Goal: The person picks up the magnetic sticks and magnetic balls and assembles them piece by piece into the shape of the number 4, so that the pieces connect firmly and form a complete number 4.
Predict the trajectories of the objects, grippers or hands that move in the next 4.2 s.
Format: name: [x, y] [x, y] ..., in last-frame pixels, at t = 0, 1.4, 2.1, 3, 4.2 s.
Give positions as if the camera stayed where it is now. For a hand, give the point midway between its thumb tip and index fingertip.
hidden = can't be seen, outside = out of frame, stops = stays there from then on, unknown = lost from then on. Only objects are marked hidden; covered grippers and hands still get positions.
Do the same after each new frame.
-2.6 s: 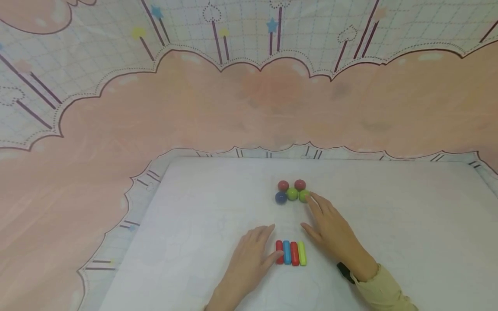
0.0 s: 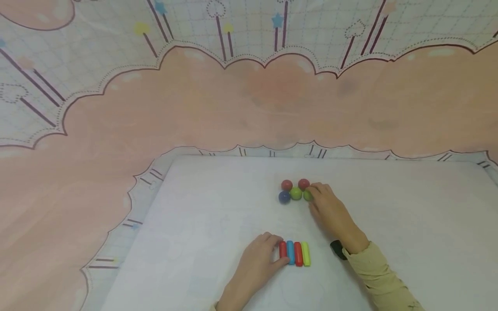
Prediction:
red magnetic stick: [283, 251] [282, 250] [282, 250] [281, 247] [280, 240]
left hand: [280, 252] [280, 252] [280, 251] [278, 248] [277, 241]
right hand: [303, 197] [303, 197] [303, 197] [303, 200] [300, 208]

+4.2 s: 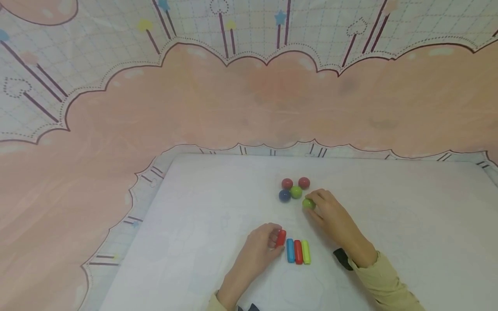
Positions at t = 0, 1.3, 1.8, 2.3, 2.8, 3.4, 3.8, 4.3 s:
red magnetic stick: [281, 238] [286, 229] [287, 226] [288, 225] [288, 225] [288, 224] [288, 223] [291, 221]
green magnetic ball: [308, 204] [303, 210] [301, 212] [298, 215] [299, 215] [302, 216] [303, 217] [307, 218]
left hand: [277, 239] [282, 229] [283, 227] [283, 226] [284, 226] [285, 225] [284, 225] [283, 221]
right hand: [300, 207] [295, 214] [293, 216] [290, 218] [292, 219] [294, 219] [295, 220] [299, 221]

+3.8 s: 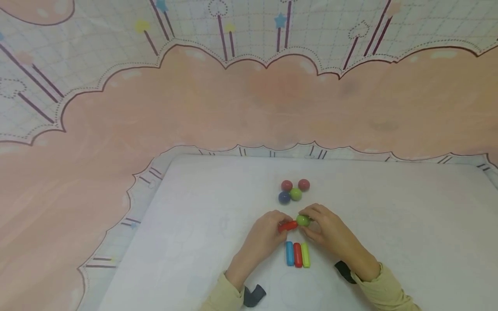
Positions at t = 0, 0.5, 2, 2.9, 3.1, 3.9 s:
left hand: [284, 228] [282, 224] [280, 197] stops

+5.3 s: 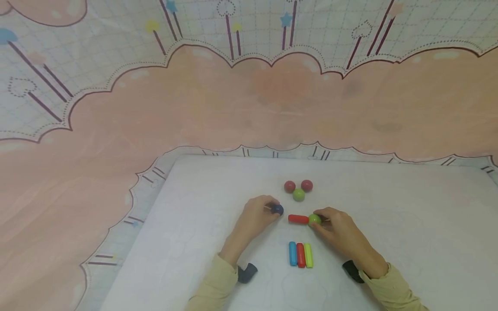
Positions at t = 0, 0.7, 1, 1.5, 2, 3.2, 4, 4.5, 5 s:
right hand: [306, 221] [305, 221] [305, 220] [304, 219] [303, 220] [297, 223] [286, 239] [283, 248] [283, 252]

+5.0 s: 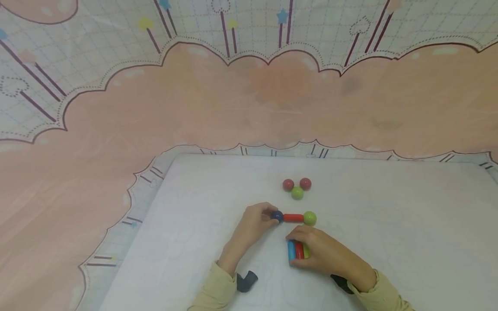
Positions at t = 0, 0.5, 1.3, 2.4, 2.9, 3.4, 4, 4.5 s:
light blue magnetic stick: [292, 251] [291, 251] [291, 250] [292, 240] [292, 232] [289, 224] [288, 217] [286, 212]
right hand: [282, 251] [282, 253] [282, 252] [284, 240] [283, 232] [281, 226] [280, 219] [279, 214]

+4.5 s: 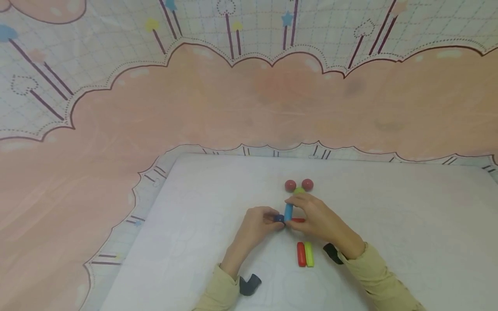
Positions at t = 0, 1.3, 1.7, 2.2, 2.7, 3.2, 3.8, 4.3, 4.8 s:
light blue magnetic stick: [288, 213] [283, 205] stops
right hand: [281, 214] [275, 205] [275, 205] [275, 206] [275, 206] [275, 206] [276, 205] [278, 210] [284, 218]

